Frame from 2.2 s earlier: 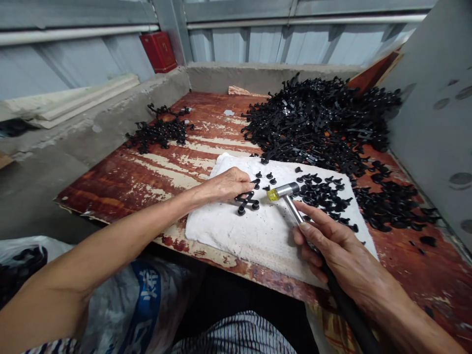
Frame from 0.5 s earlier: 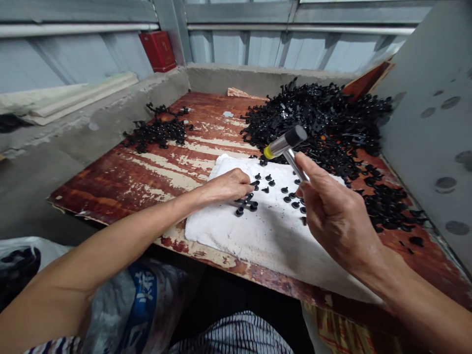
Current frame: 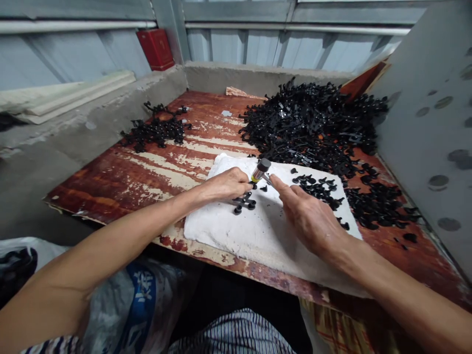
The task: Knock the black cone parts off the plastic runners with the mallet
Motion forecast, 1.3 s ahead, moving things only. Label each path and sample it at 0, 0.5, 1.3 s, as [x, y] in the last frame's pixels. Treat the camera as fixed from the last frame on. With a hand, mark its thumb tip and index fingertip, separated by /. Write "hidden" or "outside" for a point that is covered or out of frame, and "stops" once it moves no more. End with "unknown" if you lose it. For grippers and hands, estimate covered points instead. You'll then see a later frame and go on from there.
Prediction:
mallet with yellow tip and black handle: [268, 181] [269, 182] [309, 203]
black branched plastic runner: [245, 199] [246, 199] [251, 183]
right hand: [293, 200]/[274, 173] [294, 200]/[276, 175] [300, 190]/[293, 182]

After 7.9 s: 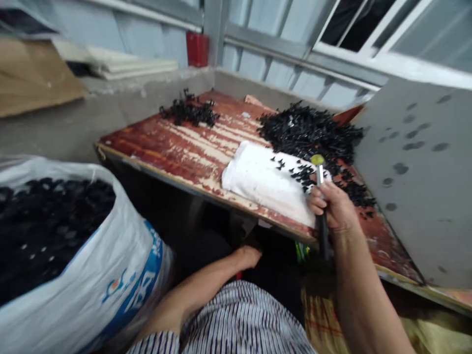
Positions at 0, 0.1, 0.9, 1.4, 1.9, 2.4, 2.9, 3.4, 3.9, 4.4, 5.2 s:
mallet with yellow tip and black handle: [321, 197] [325, 196] hidden hidden hidden [331, 189] [319, 185] [323, 188] [329, 189] [329, 191] [327, 194]
black branched plastic runner: hidden hidden hidden hidden [287, 145] [277, 165] [288, 174] [269, 161] [281, 163] [276, 161] [266, 164]
black branched plastic runner: hidden hidden hidden hidden [288, 159] [280, 204] stops
left hand: [279, 266]/[278, 260] [274, 279]/[277, 275] [291, 147]/[291, 143] [312, 135]/[309, 130] [304, 147]/[297, 147] [292, 163]/[287, 164] [305, 174]/[299, 178] [276, 160]/[277, 159] [293, 161]/[291, 164] [286, 160]/[285, 163] [276, 164]/[276, 163]

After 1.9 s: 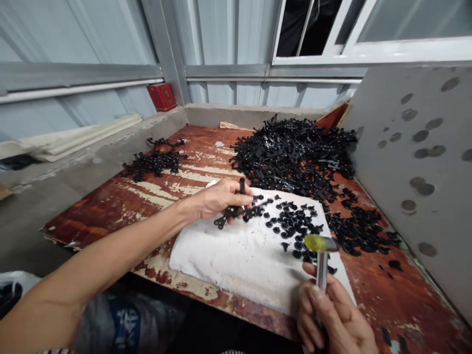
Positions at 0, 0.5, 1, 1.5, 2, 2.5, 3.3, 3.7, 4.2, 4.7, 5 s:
mallet with yellow tip and black handle: hidden [303, 273] [282, 270] [291, 272] [301, 271] [303, 272] [301, 278] [302, 279] [303, 281] [280, 241] [266, 223]
black branched plastic runner: [237, 201] [228, 231] [237, 254] [226, 218] [243, 217] [235, 217] [223, 223] [223, 224] [223, 225] [223, 221] [223, 221]
black branched plastic runner: [249, 211] [246, 284] stops
left hand: [259, 202]/[253, 199] [247, 228]/[243, 226] [256, 257]/[254, 258] [237, 213]/[234, 216] [257, 213]/[255, 217] [247, 213]/[247, 217] [237, 219]/[234, 220] [234, 219]/[233, 222] stops

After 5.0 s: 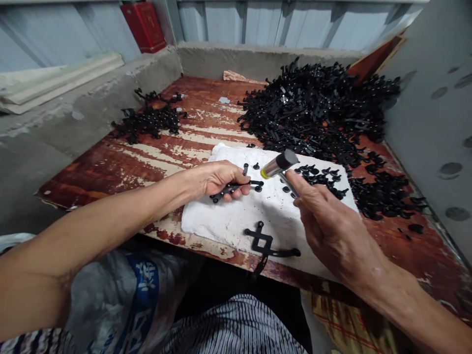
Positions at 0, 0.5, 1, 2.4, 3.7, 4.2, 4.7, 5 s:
mallet with yellow tip and black handle: [291, 186] [283, 178] [281, 189] [296, 205] [298, 187] [282, 150] [268, 159] [274, 154]
black branched plastic runner: [237, 185] [236, 185] [236, 186] [249, 169] [247, 169] stops
left hand: [250, 183]/[249, 188] [249, 184]/[247, 188] [250, 182]/[247, 189] [253, 166]/[240, 174] [249, 168]/[236, 168] stops
right hand: [304, 207]/[284, 173] [304, 205]/[281, 173] [300, 204]/[281, 176] [316, 225]/[290, 195] [310, 200]/[291, 175] [292, 167]/[278, 143] [292, 175]/[274, 151] [288, 168]/[274, 151]

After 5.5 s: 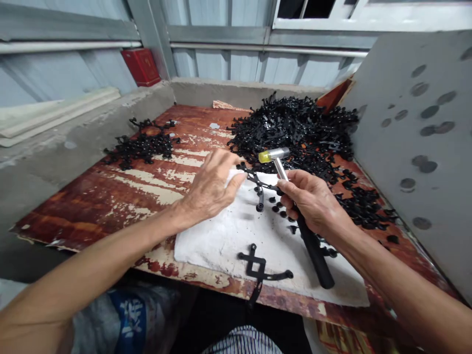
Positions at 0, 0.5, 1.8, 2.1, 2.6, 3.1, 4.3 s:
mallet with yellow tip and black handle: [296, 211] [291, 225] [318, 239] [318, 239] [320, 239] [320, 239] [309, 214]
black branched plastic runner: [260, 184] [255, 194] [252, 198] stops
left hand: [246, 177]/[243, 174] [258, 185]/[259, 189] [254, 195]/[253, 197] stops
right hand: [274, 182]/[278, 183] [269, 192]/[271, 194] [305, 214]/[305, 215] [305, 214]/[304, 215] [302, 214]/[304, 215] [304, 213]/[302, 214] [305, 214]/[298, 206]

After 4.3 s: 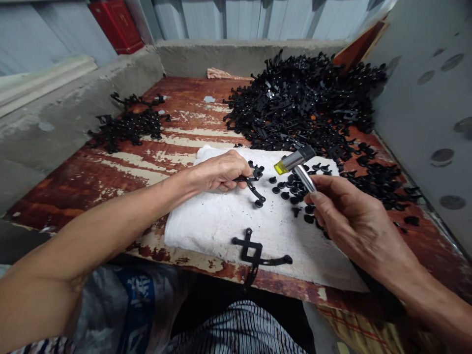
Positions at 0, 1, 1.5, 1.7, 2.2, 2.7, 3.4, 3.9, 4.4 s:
mallet with yellow tip and black handle: [313, 195] [293, 160] [279, 166] [282, 148] [307, 168] [316, 209] [354, 251] [357, 254] [357, 254]
black branched plastic runner: [248, 181] [247, 181] [247, 183] [247, 181] [252, 188] [265, 183] [258, 173] stops
left hand: [250, 178]/[246, 175] [248, 178]/[245, 177] [249, 178]/[245, 177] [250, 177]/[244, 177] [259, 186]/[245, 188] [267, 173]/[255, 177] [264, 169]/[261, 169] stops
right hand: [308, 194]/[300, 186] [301, 182]/[278, 156] [299, 181]/[278, 158] [303, 177]/[282, 149] [289, 166]/[279, 160] [281, 170]/[290, 173] [333, 214]/[334, 219] [341, 221]/[340, 225] [338, 220]/[340, 224]

